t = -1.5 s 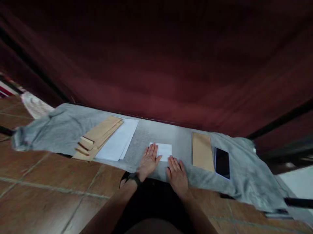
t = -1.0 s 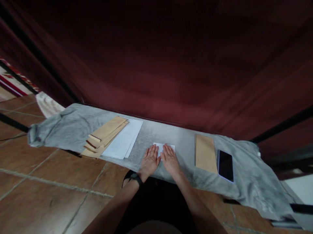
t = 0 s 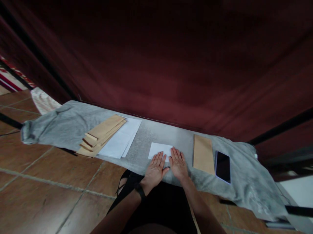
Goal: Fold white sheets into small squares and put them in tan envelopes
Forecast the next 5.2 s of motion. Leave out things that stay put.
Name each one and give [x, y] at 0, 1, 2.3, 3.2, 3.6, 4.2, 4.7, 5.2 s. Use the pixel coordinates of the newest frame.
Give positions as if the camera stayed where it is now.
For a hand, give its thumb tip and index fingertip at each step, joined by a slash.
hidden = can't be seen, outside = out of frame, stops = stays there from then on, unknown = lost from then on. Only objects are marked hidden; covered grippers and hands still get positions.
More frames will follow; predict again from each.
left hand: [169, 169]/[167, 157] [161, 169]/[161, 157] [174, 160]/[177, 154] [169, 173]/[171, 159] [162, 169]/[163, 155] [156, 166]/[157, 153] stops
right hand: [170, 159]/[171, 150] [169, 171]/[170, 161] [171, 172]/[169, 164] [171, 173]/[169, 164] [172, 172]/[170, 163] [170, 164]/[168, 157] [155, 156]/[158, 148] [166, 159]/[170, 149]

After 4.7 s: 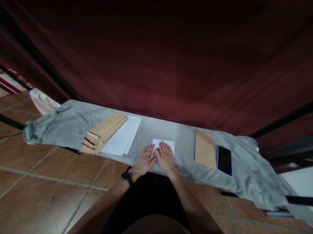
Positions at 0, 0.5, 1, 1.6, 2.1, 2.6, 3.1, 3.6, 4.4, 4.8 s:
folded white paper: [163, 148] [163, 148] [163, 148] [163, 148] [164, 149] [174, 158] [166, 152] stops
left hand: [156, 160]/[158, 150] [157, 160]/[158, 149] [163, 159]/[163, 148] [168, 148]/[169, 141] [165, 144]/[169, 144] [174, 152]/[171, 153] [160, 159]/[159, 155] [154, 152]/[153, 143] [164, 159]/[160, 148] [166, 153]/[163, 144]
right hand: [157, 152]/[159, 144] [168, 154]/[172, 145] [173, 166]/[172, 156] [175, 164]/[172, 157] [178, 163]/[175, 155] [180, 153]/[175, 151] [174, 154]/[174, 153] [175, 156]/[175, 150] [174, 161]/[171, 153] [175, 161]/[171, 154]

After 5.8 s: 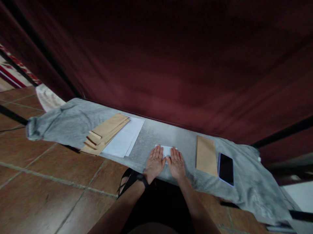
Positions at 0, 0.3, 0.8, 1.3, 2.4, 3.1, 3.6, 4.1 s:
left hand: [164, 159]/[162, 149] [163, 159]/[158, 149] [165, 168]/[165, 157] [169, 178]/[169, 163] [161, 174]/[158, 161] [165, 159]/[162, 147] [162, 159]/[161, 148] [163, 160]/[163, 149]
right hand: [168, 158]/[171, 149] [170, 160]/[175, 152] [172, 162]/[177, 153] [169, 172]/[168, 161] [171, 174]/[174, 163] [172, 174]/[174, 163] [162, 155]/[165, 147] [165, 159]/[169, 150]

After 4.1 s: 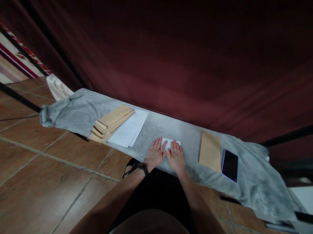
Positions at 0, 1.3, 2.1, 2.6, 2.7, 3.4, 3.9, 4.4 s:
left hand: [166, 152]/[166, 142] [170, 162]/[173, 152] [168, 156]/[167, 145] [169, 151]/[167, 140] [169, 151]/[167, 140] [165, 148]/[162, 138] [163, 148]/[159, 138] [160, 147]/[159, 140]
right hand: [167, 151]/[172, 143] [176, 156]/[179, 148] stops

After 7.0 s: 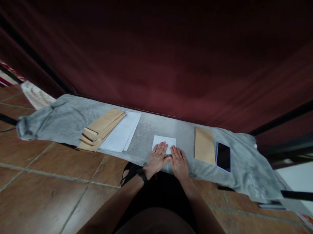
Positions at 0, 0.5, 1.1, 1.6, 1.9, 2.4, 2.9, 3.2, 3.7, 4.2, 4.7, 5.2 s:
left hand: [170, 158]/[168, 146] [165, 159]/[160, 145] [174, 157]/[172, 146] [175, 150]/[171, 140] [168, 148]/[163, 138] [163, 148]/[160, 138] [161, 148]/[160, 139] [163, 148]/[160, 139] [165, 149]/[160, 138] [162, 148]/[159, 139] [174, 157]/[171, 145] [165, 157]/[160, 144]
right hand: [172, 158]/[171, 148] [173, 161]/[175, 151] [173, 161]/[174, 152] [173, 160]/[174, 151] [173, 160]/[174, 150] [168, 150]/[170, 143] [164, 149]/[167, 141] [167, 151]/[172, 142] [172, 160]/[172, 151] [174, 162]/[175, 152] stops

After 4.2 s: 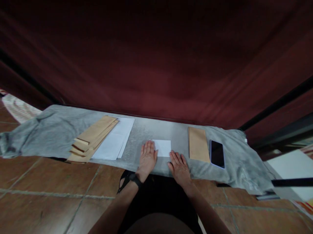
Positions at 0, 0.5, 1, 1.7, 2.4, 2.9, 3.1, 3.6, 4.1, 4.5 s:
left hand: [157, 152]/[154, 143] [170, 160]/[166, 148] [161, 160]/[155, 148] [159, 162]/[154, 149] [158, 161]/[154, 149] [158, 160]/[154, 149] [158, 160]/[154, 148] [169, 160]/[169, 151] [155, 153]/[153, 145] [151, 146]/[150, 145]
right hand: [170, 164]/[170, 154] [170, 165]/[169, 155] [170, 166]/[170, 155] [164, 158]/[165, 149] [165, 152]/[168, 144] [169, 156]/[171, 147] [163, 162]/[164, 152] [167, 166]/[167, 157] stops

